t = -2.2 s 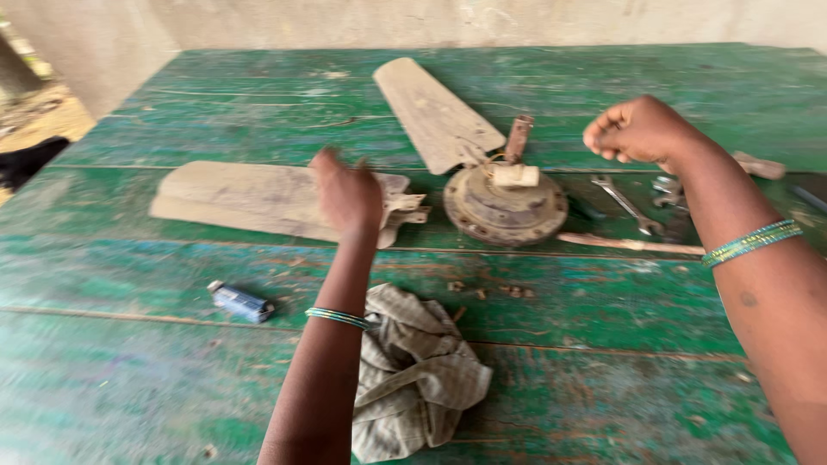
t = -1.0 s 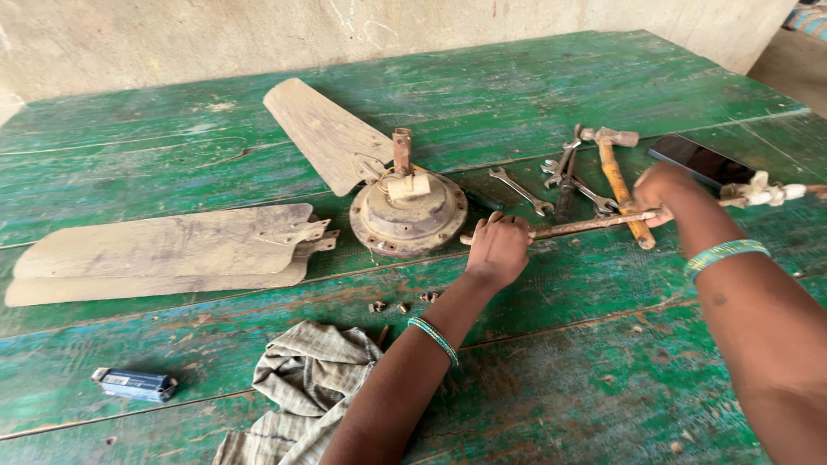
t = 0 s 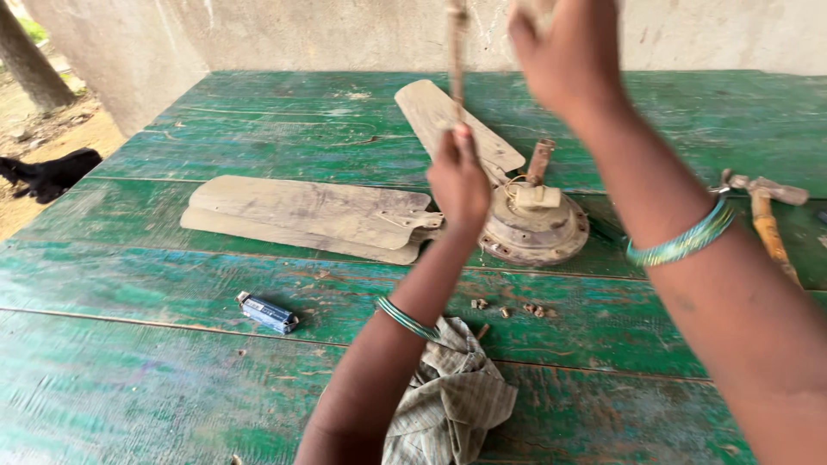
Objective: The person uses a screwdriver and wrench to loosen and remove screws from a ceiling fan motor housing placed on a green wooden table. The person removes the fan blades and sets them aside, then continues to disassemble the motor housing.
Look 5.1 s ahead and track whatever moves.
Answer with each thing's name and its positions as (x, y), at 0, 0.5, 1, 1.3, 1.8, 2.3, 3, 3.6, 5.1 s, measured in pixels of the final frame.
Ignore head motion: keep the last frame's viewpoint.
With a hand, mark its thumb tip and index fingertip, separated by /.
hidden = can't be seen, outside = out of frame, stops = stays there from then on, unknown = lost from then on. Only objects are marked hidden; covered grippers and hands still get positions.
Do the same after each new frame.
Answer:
rusty hooked metal rod: (456, 26) (305, 88) (330, 164) (333, 175) (333, 181) (336, 182) stops
left hand: (463, 125)/(471, 145) (414, 134)/(415, 142) (426, 159)/(427, 156) (427, 169)/(429, 169) (446, 167)/(444, 170) (462, 164)/(437, 167) (491, 185)/(491, 188) (479, 201)/(475, 192) (472, 183)/(464, 170)

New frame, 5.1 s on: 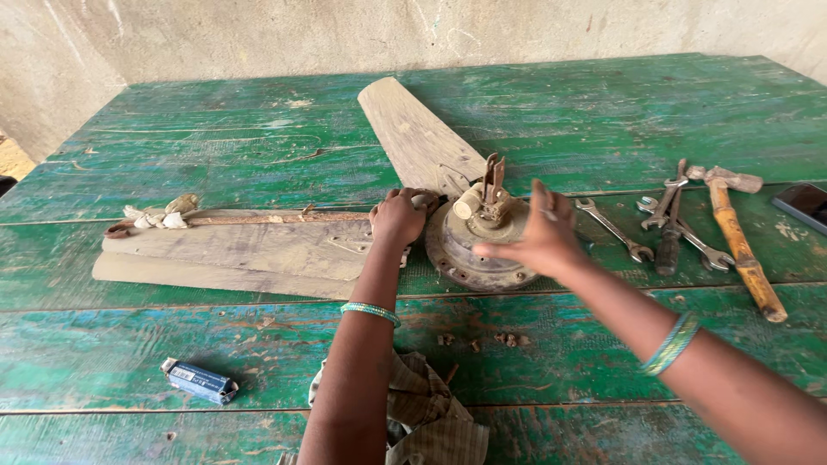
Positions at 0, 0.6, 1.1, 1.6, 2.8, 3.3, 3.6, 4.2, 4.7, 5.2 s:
ceiling fan motor with one blade attached: (486, 232) (498, 225) (501, 240) stops
handful of small screws and bolts: (485, 341) (485, 341) (485, 341) (485, 341) (426, 300) (413, 282) (417, 293) (411, 274) (428, 279) (355, 239)
left hand: (422, 204)/(412, 190) (441, 217)/(438, 219) (435, 252)/(434, 265) (453, 363)/(448, 338) (440, 266)/(438, 290) (410, 241)/(431, 271) (417, 253)/(441, 279) (412, 246)/(425, 259) (429, 252)/(445, 258) (350, 217)/(349, 220)
right hand: (482, 252)/(543, 183) (486, 205)/(500, 178) (485, 227)/(507, 188) (498, 373)/(496, 318) (443, 302)/(445, 291) (455, 346)/(449, 340) (434, 299)/(432, 293) (457, 401)/(451, 396) (428, 278)/(433, 272) (419, 330)/(428, 322)

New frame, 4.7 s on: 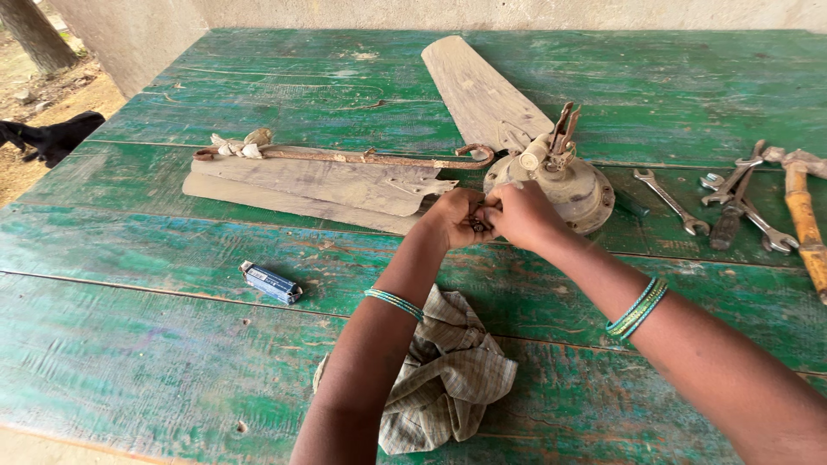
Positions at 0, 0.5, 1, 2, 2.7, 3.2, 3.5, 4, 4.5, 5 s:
handful of small screws and bolts: (478, 222) (414, 180) (398, 161) (488, 129) (497, 153) (552, 158) (687, 166) (654, 190) (643, 213) (648, 226)
left hand: (483, 196)/(497, 203) (412, 160)/(411, 163) (397, 151)/(397, 147) (494, 115)/(502, 117) (474, 91)/(510, 128) (500, 81)/(532, 99) (522, 118)/(534, 129) (553, 216)/(551, 219) (536, 261)/(535, 265) (639, 217)/(636, 211)
right hand: (482, 212)/(486, 209) (467, 259)/(476, 253) (448, 247)/(455, 240) (505, 155)/(500, 157) (507, 146)/(494, 141) (562, 124)/(566, 137) (695, 127)/(694, 147) (643, 170)/(641, 184) (633, 187)/(626, 200) (648, 198)/(633, 196)

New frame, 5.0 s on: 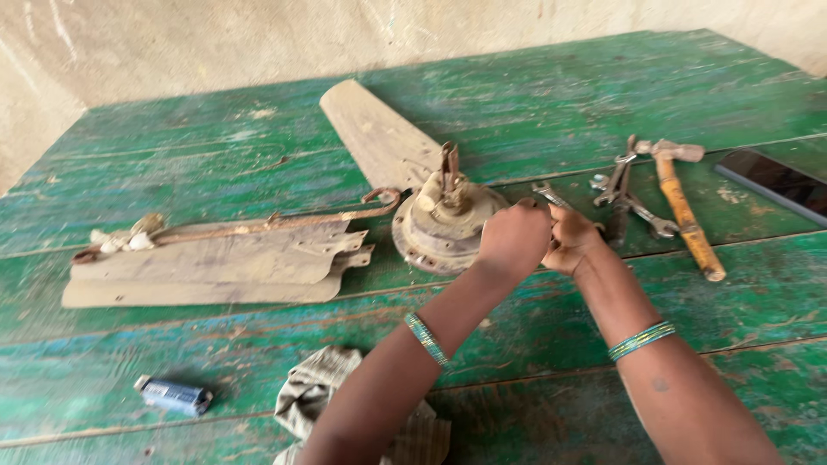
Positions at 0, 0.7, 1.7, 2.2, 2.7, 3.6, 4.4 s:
handful of small screws and bolts: (556, 235) (559, 212) (589, 198) (580, 216) (573, 216) (558, 214) (558, 214)
green-handled screwdriver with yellow shaft: hidden hidden (500, 187) (534, 110) (448, 80) (463, 106) (476, 111)
left hand: (538, 236)/(534, 231) (545, 193)/(552, 187) (542, 204)/(547, 196) (550, 143)/(584, 112) (452, 110)/(484, 58) (464, 132)/(494, 87) (483, 138)/(511, 98)
right hand: (550, 208)/(537, 209) (550, 193)/(545, 194) (594, 178)/(578, 186) (569, 202)/(566, 203) (556, 208)/(551, 203) (547, 206)/(556, 198) (573, 209)/(575, 206)

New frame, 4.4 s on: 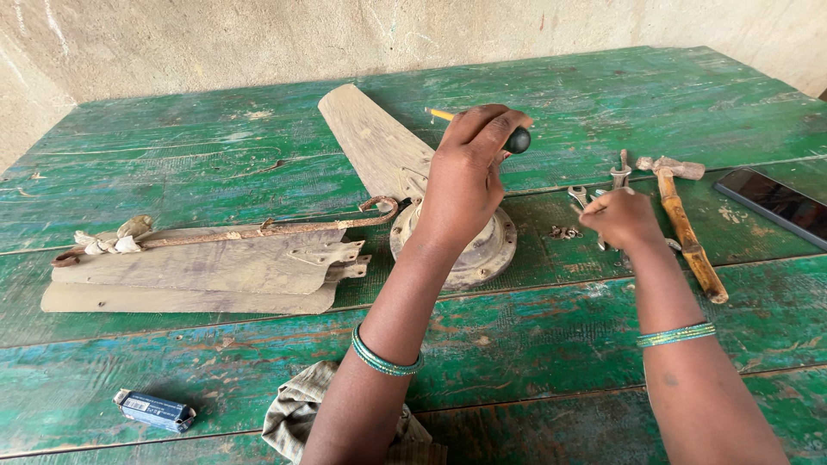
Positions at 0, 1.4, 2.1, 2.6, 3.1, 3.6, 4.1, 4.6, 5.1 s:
ceiling fan motor with one blade attached: (468, 245) (468, 245) (454, 236) (454, 236) (454, 234) (443, 224) (453, 227) (453, 225) (454, 235)
green-handled screwdriver with yellow shaft: (485, 128) (636, 119) (640, 120) (643, 120) (546, 142) (466, 168) (477, 161) (483, 160) (492, 164)
left hand: (491, 155)/(523, 116) (494, 182)/(422, 135) (465, 192)/(453, 188) (468, 254)/(420, 203) (455, 249)/(428, 209) (392, 191)/(372, 192) (380, 183)/(374, 184) (401, 179)/(392, 175) (369, 186)/(366, 199)
right hand: (577, 223)/(580, 219) (607, 102)/(616, 105) (614, 102)/(620, 108) (613, 105)/(618, 108) (510, 149)/(510, 143) (444, 182)/(463, 168) (456, 180)/(470, 155) (463, 181)/(480, 160) (474, 193)/(481, 162)

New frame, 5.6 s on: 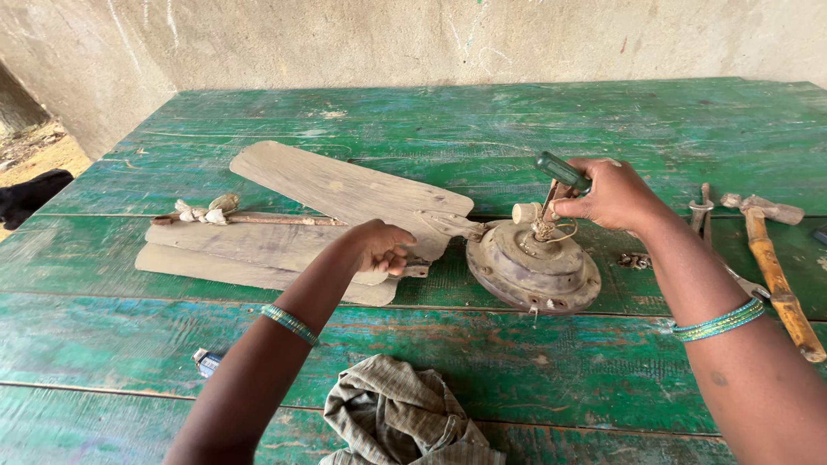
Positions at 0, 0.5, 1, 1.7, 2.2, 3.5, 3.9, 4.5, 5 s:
ceiling fan motor with one blade attached: (534, 258) (528, 259) (532, 255) (534, 267) (540, 269) (544, 280) (542, 270) (536, 273) (535, 276)
green-handled screwdriver with yellow shaft: (576, 181) (569, 186) (566, 180) (570, 186) (581, 194) (570, 184) (575, 152) (552, 178) (514, 192)
left hand: (414, 238)/(403, 253) (347, 190)/(300, 199) (309, 189)/(304, 199) (278, 276)/(287, 279) (421, 226)/(391, 243) (471, 257)/(448, 255) (477, 257)/(466, 259) (476, 268)/(464, 258) (476, 269)/(465, 259)
right hand: (556, 213)/(562, 193) (547, 209)/(562, 198) (551, 194)/(562, 195) (555, 203)/(550, 202) (562, 208)/(550, 208) (563, 204)/(559, 177) (545, 116)/(542, 123) (555, 126)/(536, 169) (512, 147)/(503, 185)

